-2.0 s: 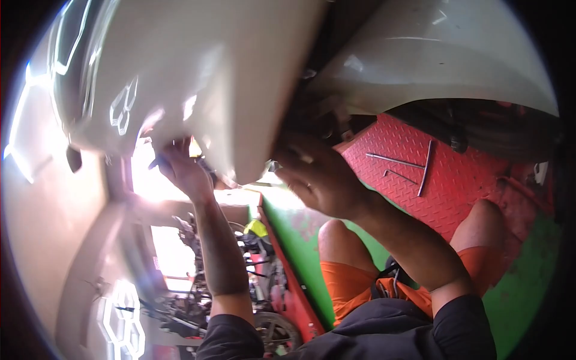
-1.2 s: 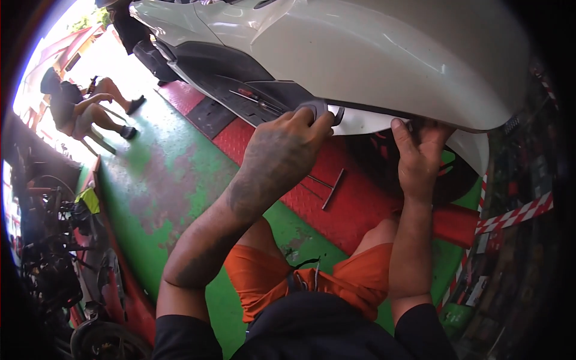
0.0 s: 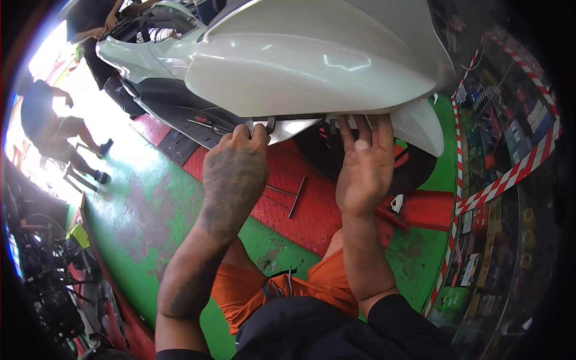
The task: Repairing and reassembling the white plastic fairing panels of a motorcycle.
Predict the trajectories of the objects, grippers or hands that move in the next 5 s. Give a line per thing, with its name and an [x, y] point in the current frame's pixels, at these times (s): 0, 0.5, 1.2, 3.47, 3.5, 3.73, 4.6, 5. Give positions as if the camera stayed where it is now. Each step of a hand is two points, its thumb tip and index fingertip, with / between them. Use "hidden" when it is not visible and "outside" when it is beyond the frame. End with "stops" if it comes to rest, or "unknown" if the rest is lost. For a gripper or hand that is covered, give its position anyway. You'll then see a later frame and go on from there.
black plastic pry tool: [267, 124] [291, 125] [288, 130] [275, 119] [274, 118] [267, 118] [266, 113] [268, 112]
white front fairing panel: [315, 67] [329, 74] [346, 68] [329, 53] [329, 52] [327, 48] [326, 54] [325, 48]
left hand: [265, 140]/[254, 141] [289, 128]/[291, 144] [280, 126]/[281, 143] [277, 122]/[281, 137] [277, 122]/[280, 137] [267, 121]/[264, 131] [266, 124]/[257, 119] [259, 119]/[256, 119]
right hand: [357, 140]/[382, 102] [395, 103]/[387, 81] [390, 97]/[375, 79] [428, 101]/[410, 85] [428, 101]/[410, 85] [433, 98]/[417, 86] [386, 96]/[405, 86] [388, 98]/[408, 85]

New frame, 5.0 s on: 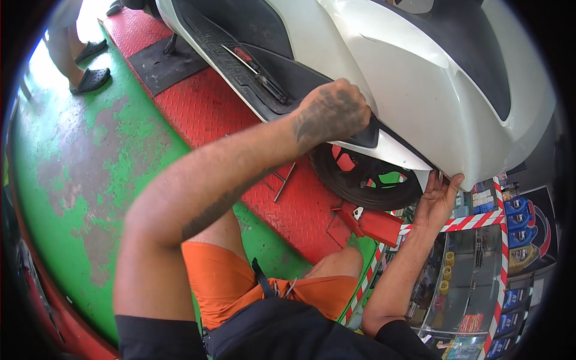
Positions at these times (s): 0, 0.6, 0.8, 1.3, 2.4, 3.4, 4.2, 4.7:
white front fairing panel: [432, 103] [436, 108] [433, 111] [403, 96] hidden hidden hidden hidden
left hand: [354, 114]/[349, 110] [360, 117]/[344, 110] [351, 115]/[338, 108] [407, 23]/[380, 37] unknown
right hand: [462, 179]/[458, 167] [461, 177]/[459, 166] [448, 174]/[449, 168] [443, 199]/[422, 178] [448, 200]/[436, 182] [462, 189]/[447, 178] [455, 194]/[438, 185] [450, 197]/[433, 186]

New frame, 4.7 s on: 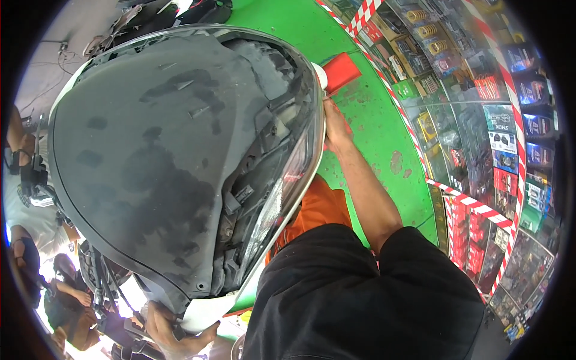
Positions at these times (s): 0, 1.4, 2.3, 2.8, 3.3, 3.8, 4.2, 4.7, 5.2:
black plastic pry tool: hidden [191, 309] [283, 232] [277, 239] [279, 243] [278, 247] [277, 251] [274, 249] [276, 253]
white front fairing panel: [209, 311] [207, 310] [219, 303] [219, 302] [222, 302] [220, 303] [220, 302] [224, 304] [228, 305]
left hand: [209, 325]/[145, 299] [218, 312]/[181, 310] [224, 315]/[186, 321] [224, 319]/[188, 317] [229, 320]/[190, 315] [228, 319]/[189, 316] [227, 317]/[189, 318] [226, 320]/[189, 321] [226, 327]/[191, 325]
right hand: [325, 98]/[309, 99] [202, 314]/[192, 296] [302, 232]/[291, 228] [291, 243]/[289, 242] [294, 247]/[287, 244] [290, 256]/[286, 250] [289, 253]/[286, 254] [285, 253]/[279, 251] [285, 261]/[282, 254]

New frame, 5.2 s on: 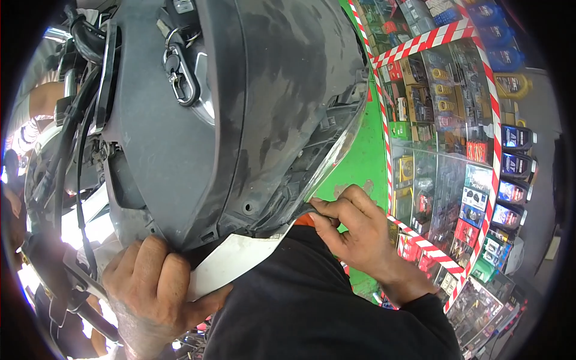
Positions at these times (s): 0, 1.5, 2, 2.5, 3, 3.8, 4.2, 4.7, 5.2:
black plastic pry tool: [305, 210] [357, 98] [346, 118] [345, 137] [348, 142] [347, 150] [345, 153] [344, 153] [342, 157]
white front fairing panel: [232, 261] [156, 250] [163, 252] [167, 262] [176, 275] [188, 279] [193, 279] [198, 274] [206, 265]
left hand: [216, 293]/[171, 280] [157, 273]/[110, 229] [175, 270]/[124, 259] [175, 281]/[114, 249] [179, 286]/[131, 275] [184, 285]/[139, 278] [196, 290]/[141, 281] [202, 285]/[144, 281] [210, 278]/[150, 267]
right hand: [310, 221]/[314, 211] [357, 101]/[358, 97] [348, 124]/[345, 119] [346, 146]/[345, 139] [351, 149]/[350, 143] [352, 157]/[353, 151] [349, 160]/[352, 154] [348, 166]/[352, 156] [344, 171]/[348, 163]

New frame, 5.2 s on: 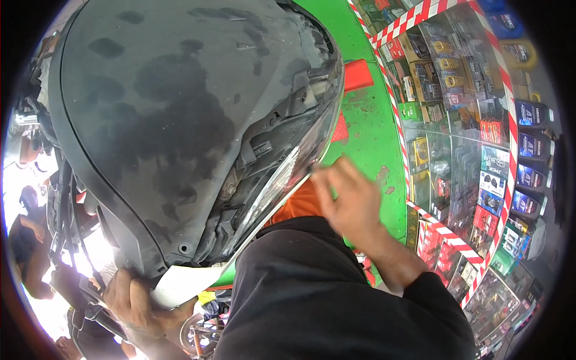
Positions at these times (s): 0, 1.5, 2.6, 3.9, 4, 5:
black plastic pry tool: [312, 168] [307, 182] [303, 180] [307, 186] [310, 184] hidden
white front fairing panel: [187, 283] [197, 286] [196, 284] [195, 283] [196, 283] [170, 276]
left hand: [191, 293]/[142, 288] [188, 289]/[153, 300] [190, 295]/[153, 294] [190, 294]/[154, 299] [190, 293]/[154, 299] [169, 290]/[116, 263]
right hand: [317, 183]/[320, 173] [317, 187]/[315, 176] [313, 186]/[316, 181] [315, 190]/[320, 183] [317, 188]/[322, 181] [339, 78]/[324, 81]

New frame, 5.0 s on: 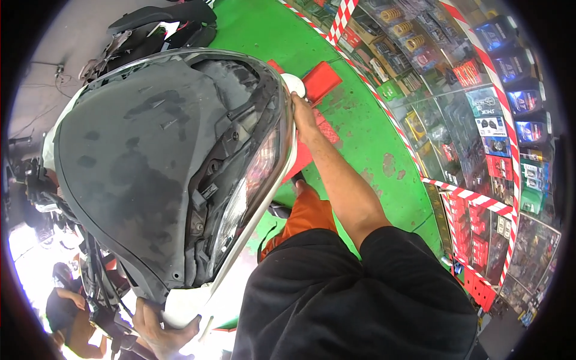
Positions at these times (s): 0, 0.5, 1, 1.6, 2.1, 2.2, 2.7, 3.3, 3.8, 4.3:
black plastic pry tool: hidden hidden hidden hidden hidden hidden [301, 204] [319, 118] [302, 101] [303, 132]
white front fairing panel: [189, 304] [197, 311] [214, 301] [230, 297] [218, 305] [219, 303] [205, 299] [201, 299] [193, 300] [195, 300]
left hand: [193, 318]/[144, 300] [200, 323]/[163, 314] [223, 310]/[165, 305] [220, 306]/[176, 299] [214, 303]/[174, 303] [216, 302]/[174, 300] [219, 302]/[175, 297] [218, 301]/[171, 296] [209, 297]/[163, 297] [212, 299]/[166, 298]
right hand: [296, 92]/[287, 99] [302, 96]/[293, 99] [302, 91]/[291, 95] [304, 89]/[292, 92] [303, 93]/[291, 96] [304, 90]/[294, 96] [306, 208]/[300, 191] [313, 122]/[314, 114] [299, 104]/[297, 100] [301, 137]/[303, 131]

